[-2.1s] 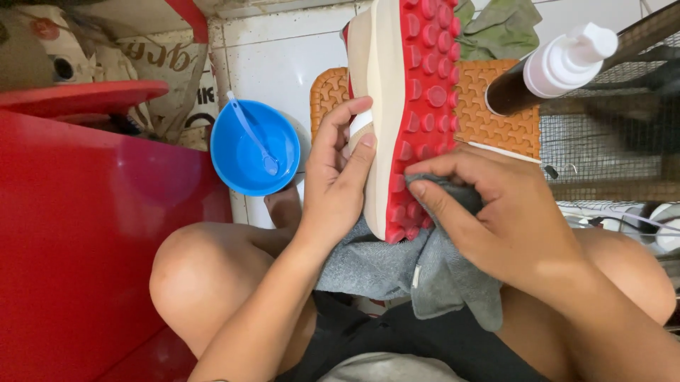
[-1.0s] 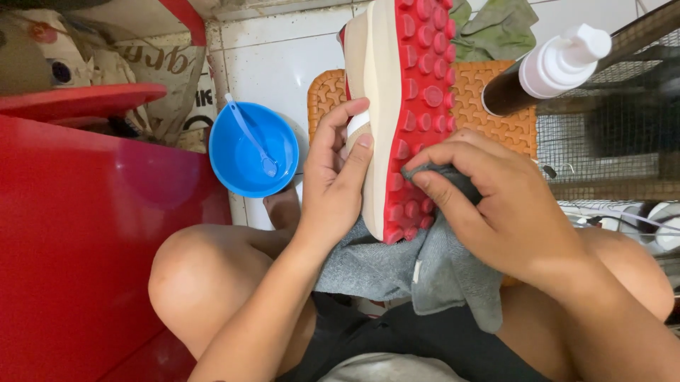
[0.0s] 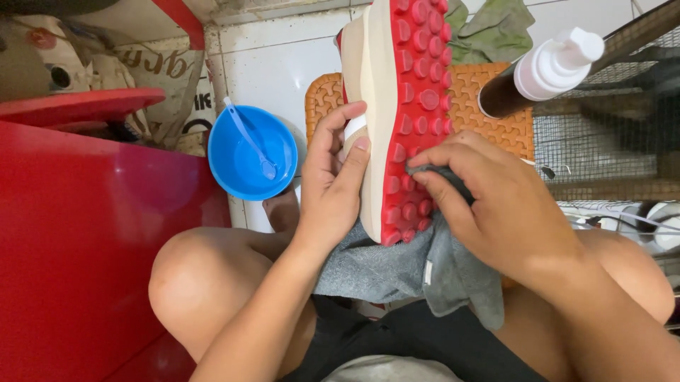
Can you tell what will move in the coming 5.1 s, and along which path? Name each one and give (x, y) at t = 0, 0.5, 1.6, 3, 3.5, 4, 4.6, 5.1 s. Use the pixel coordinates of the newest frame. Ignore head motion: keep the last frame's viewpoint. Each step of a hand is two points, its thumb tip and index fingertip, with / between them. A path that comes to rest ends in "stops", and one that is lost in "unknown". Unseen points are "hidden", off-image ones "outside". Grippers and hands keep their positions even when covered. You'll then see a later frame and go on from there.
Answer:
right hand: (421, 178)/(412, 166) (414, 194)/(406, 180) (427, 199)/(440, 184) (411, 197)/(399, 155) (416, 194)/(409, 178) (412, 203)/(407, 202) (412, 197)/(429, 206) (416, 173)/(437, 185)

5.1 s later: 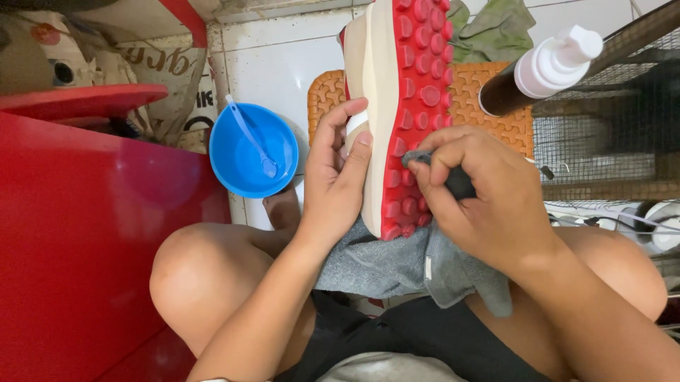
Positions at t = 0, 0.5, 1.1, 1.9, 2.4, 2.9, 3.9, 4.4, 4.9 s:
right hand: (417, 168)/(439, 179) (434, 189)/(442, 196) (430, 166)/(453, 190) (418, 184)/(453, 210) (416, 203)/(454, 222) (421, 196)/(460, 215) (417, 206)/(447, 223) (433, 191)/(444, 206) (428, 196)/(440, 211)

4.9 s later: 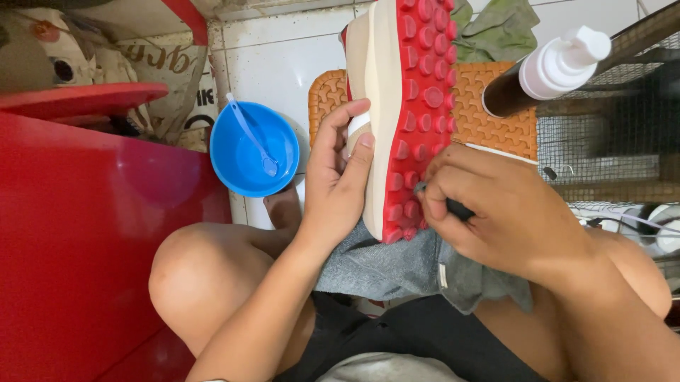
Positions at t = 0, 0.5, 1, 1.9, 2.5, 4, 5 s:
gray cleaning cloth: (446, 261) (443, 264) (446, 263) (434, 275) (443, 263) (443, 250) (451, 252)
right hand: (430, 199)/(443, 215) (423, 204)/(443, 225) (432, 200)/(449, 213) (403, 220)/(434, 240) (432, 193)/(457, 212) (442, 152)/(473, 182) (439, 168)/(470, 187)

